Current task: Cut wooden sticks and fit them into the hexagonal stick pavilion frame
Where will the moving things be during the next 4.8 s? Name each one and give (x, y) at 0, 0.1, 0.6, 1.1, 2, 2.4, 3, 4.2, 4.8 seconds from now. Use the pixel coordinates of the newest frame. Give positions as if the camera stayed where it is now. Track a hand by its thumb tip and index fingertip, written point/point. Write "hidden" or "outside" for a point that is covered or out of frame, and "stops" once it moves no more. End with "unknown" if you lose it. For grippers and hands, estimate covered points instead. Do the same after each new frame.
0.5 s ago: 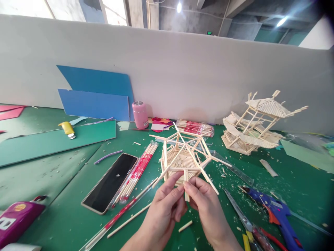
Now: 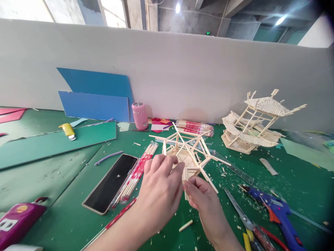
left hand: (182, 179)/(186, 172) (181, 173)/(183, 173) (178, 175)/(189, 178) (179, 175)/(187, 180) (181, 172)/(190, 173) (180, 173)/(188, 178) stops

